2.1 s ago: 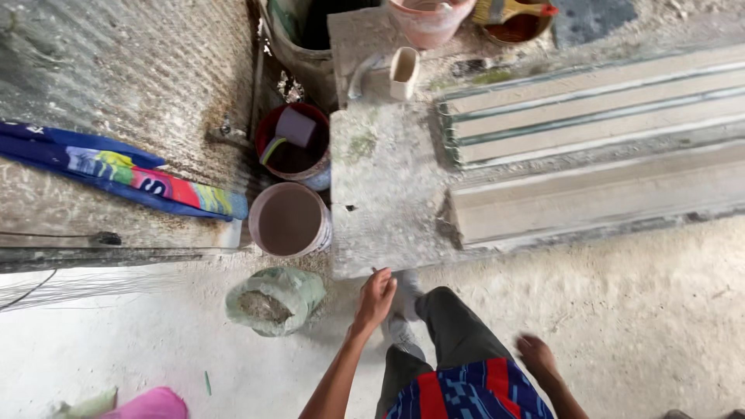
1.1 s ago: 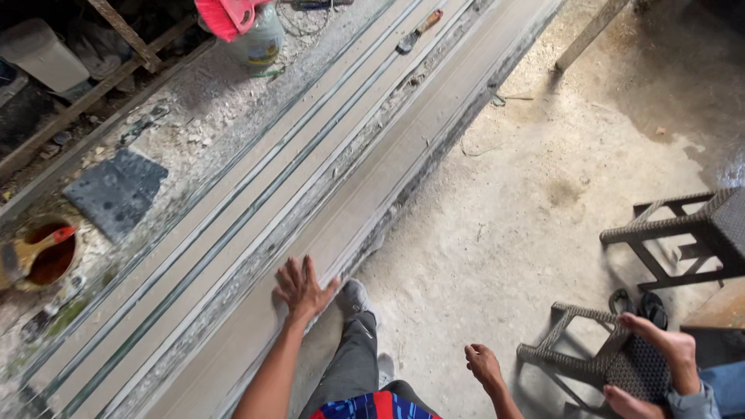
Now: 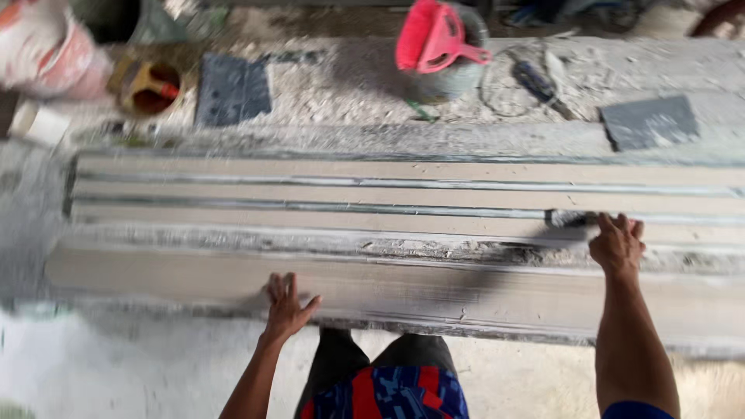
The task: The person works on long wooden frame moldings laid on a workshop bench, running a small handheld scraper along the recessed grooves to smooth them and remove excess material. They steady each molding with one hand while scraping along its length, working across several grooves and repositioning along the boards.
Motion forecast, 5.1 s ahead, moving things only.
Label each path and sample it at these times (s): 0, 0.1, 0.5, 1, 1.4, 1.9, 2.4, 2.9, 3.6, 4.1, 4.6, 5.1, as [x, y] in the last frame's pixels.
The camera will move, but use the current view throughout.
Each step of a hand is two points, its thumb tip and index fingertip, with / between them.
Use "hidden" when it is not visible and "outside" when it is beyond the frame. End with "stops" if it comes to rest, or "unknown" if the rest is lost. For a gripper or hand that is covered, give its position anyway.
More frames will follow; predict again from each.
small metal scraper with reddish-brown handle: [588, 219] [584, 216] [484, 208] [218, 275] [130, 241] [86, 225] [92, 231] [73, 224] [71, 228] [73, 233] [67, 232] [75, 264]
left hand: [324, 297]/[293, 268] [328, 300]/[302, 273] [311, 316]/[296, 299] [204, 351]/[200, 340] [132, 320]/[130, 310] [85, 223]/[80, 215] [122, 203]/[123, 204] [124, 205]/[133, 202] [118, 212]/[128, 203] [108, 217]/[120, 201] [106, 216]/[111, 194] [137, 228]/[146, 192]
right hand: [598, 236]/[595, 209] [584, 219]/[588, 205] [492, 215]/[496, 210] [267, 274]/[265, 258] [180, 235]/[181, 223] [145, 232]/[148, 219] [154, 251]/[151, 232] [145, 244]/[146, 227] [143, 252]/[143, 234] [132, 255]/[130, 234] [120, 247]/[123, 231] [139, 250]/[161, 249]

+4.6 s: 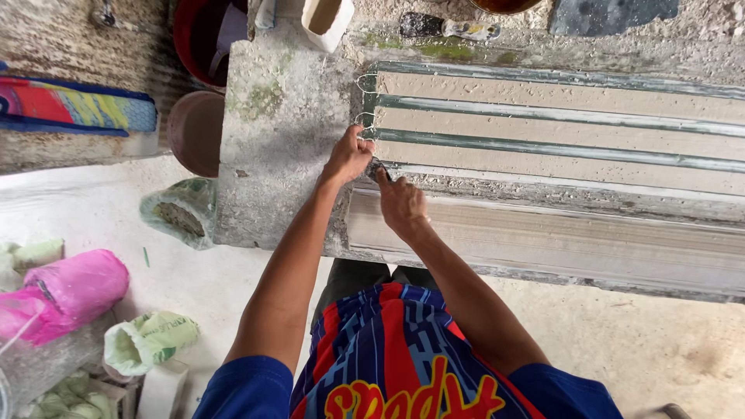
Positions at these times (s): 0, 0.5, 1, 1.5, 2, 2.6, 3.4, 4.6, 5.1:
small metal scraper with reddish-brown handle: [385, 179] [409, 222] [452, 213] [456, 219] [498, 218] [614, 228] outside outside outside
left hand: [369, 149]/[360, 118] [408, 167]/[410, 118] [400, 175]/[403, 134] [393, 179]/[395, 135] [394, 168]/[385, 124] [547, 190]/[534, 123] [512, 186]/[493, 123] outside/[717, 194] outside/[741, 189]
right hand: [386, 189]/[379, 167] [425, 196]/[427, 192] [489, 206]/[471, 202] [493, 208]/[472, 206] [539, 209]/[532, 198] [660, 218]/[642, 209] outside outside outside

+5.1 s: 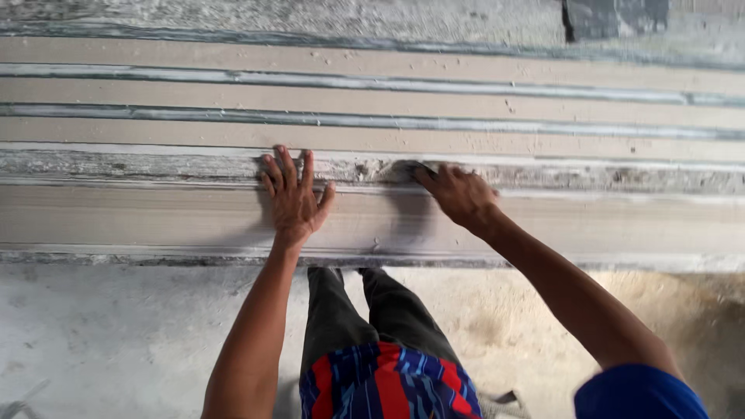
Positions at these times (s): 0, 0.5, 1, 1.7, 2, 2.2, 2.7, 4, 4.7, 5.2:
small metal scraper with reddish-brown handle: [431, 176] [356, 168] [319, 162] [306, 168] [379, 181] [456, 181] [693, 199] [619, 203] outside [645, 27]
left hand: [333, 183]/[307, 149] [319, 176]/[306, 147] [292, 176]/[276, 152] [282, 175]/[262, 154] [285, 181]/[266, 160] [283, 180]/[257, 158] [435, 190]/[411, 162] [450, 188]/[428, 161] [530, 199]/[492, 182] [534, 182]/[489, 173]
right hand: [440, 184]/[419, 170] [369, 180]/[347, 163] [329, 179]/[307, 156] [321, 179]/[301, 164] [381, 191]/[365, 172] [461, 187]/[446, 169] [689, 205]/[684, 200] [619, 189]/[631, 176] outside [635, 38]/[644, 32]

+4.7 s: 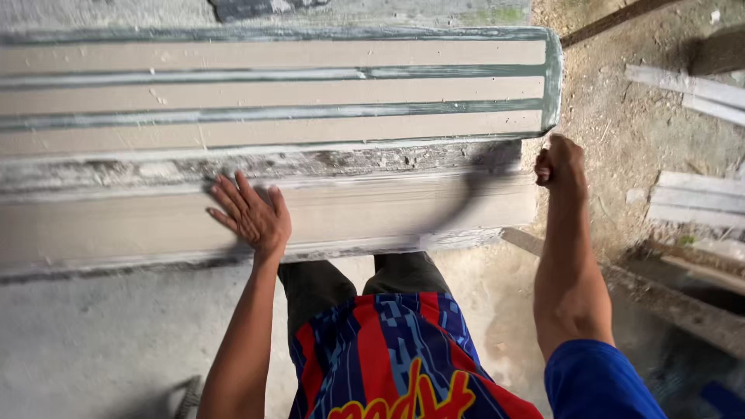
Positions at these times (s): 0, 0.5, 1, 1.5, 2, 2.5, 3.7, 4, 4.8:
small metal scraper with reddish-brown handle: [545, 161] [343, 0] outside [474, 112] [542, 107] [504, 98] [382, 106] [401, 102] [291, 109]
left hand: [275, 189]/[235, 174] [273, 172]/[233, 166] [283, 166]/[249, 159] [268, 163]/[241, 157] [368, 171]/[313, 189] [376, 169]/[310, 173] [373, 173]/[307, 173] [368, 172]/[305, 173] [342, 164]/[269, 171]
right hand: [547, 136]/[544, 149] [335, 13]/[348, 6] outside [480, 126]/[463, 102] [549, 120]/[527, 103] [508, 113]/[483, 97] [391, 116]/[372, 102] [413, 114]/[389, 98] [304, 115]/[293, 106]

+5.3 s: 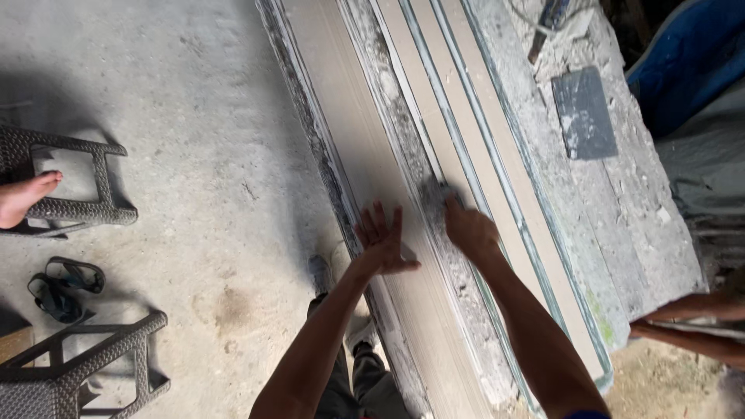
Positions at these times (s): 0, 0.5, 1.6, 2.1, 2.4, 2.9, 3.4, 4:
small metal scraper with reddish-brown handle: [452, 204] [456, 194] [451, 179] [439, 147] [406, 63] [417, 82] [414, 83] [408, 68]
left hand: [420, 267]/[394, 205] [407, 207]/[373, 148] [409, 229]/[381, 159] [408, 228]/[385, 166] [400, 227]/[384, 179] [359, 96]/[332, 36] [362, 91]/[330, 21] [347, 50]/outside
right hand: [448, 211]/[450, 201] [449, 203]/[455, 190] [440, 182]/[449, 160] [430, 152]/[437, 127] [400, 68]/[410, 61] [410, 91]/[419, 75] [405, 89]/[413, 72] [397, 76]/[407, 61]

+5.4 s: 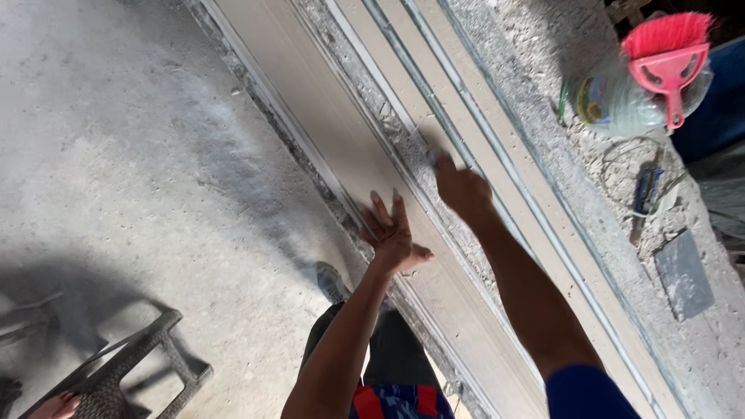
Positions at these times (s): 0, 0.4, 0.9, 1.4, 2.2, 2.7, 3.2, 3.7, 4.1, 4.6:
small metal scraper with reddish-brown handle: [442, 162] [467, 205] [439, 163] [409, 117] [424, 146] [378, 77] [363, 43] [364, 54] [368, 63] outside
left hand: [436, 256]/[390, 196] [437, 257]/[394, 197] [436, 265]/[401, 203] [416, 252]/[405, 216] [351, 149]/[317, 80] [350, 142]/[307, 65] [328, 106]/[274, 29] [329, 112]/[282, 40] stops
right hand: [437, 173]/[444, 160] [458, 213]/[461, 188] [433, 174]/[436, 154] [407, 128]/[414, 111] [424, 162]/[422, 131] [378, 94]/[383, 83] [360, 58]/[364, 38] [360, 70]/[367, 49] [361, 74]/[367, 51] outside

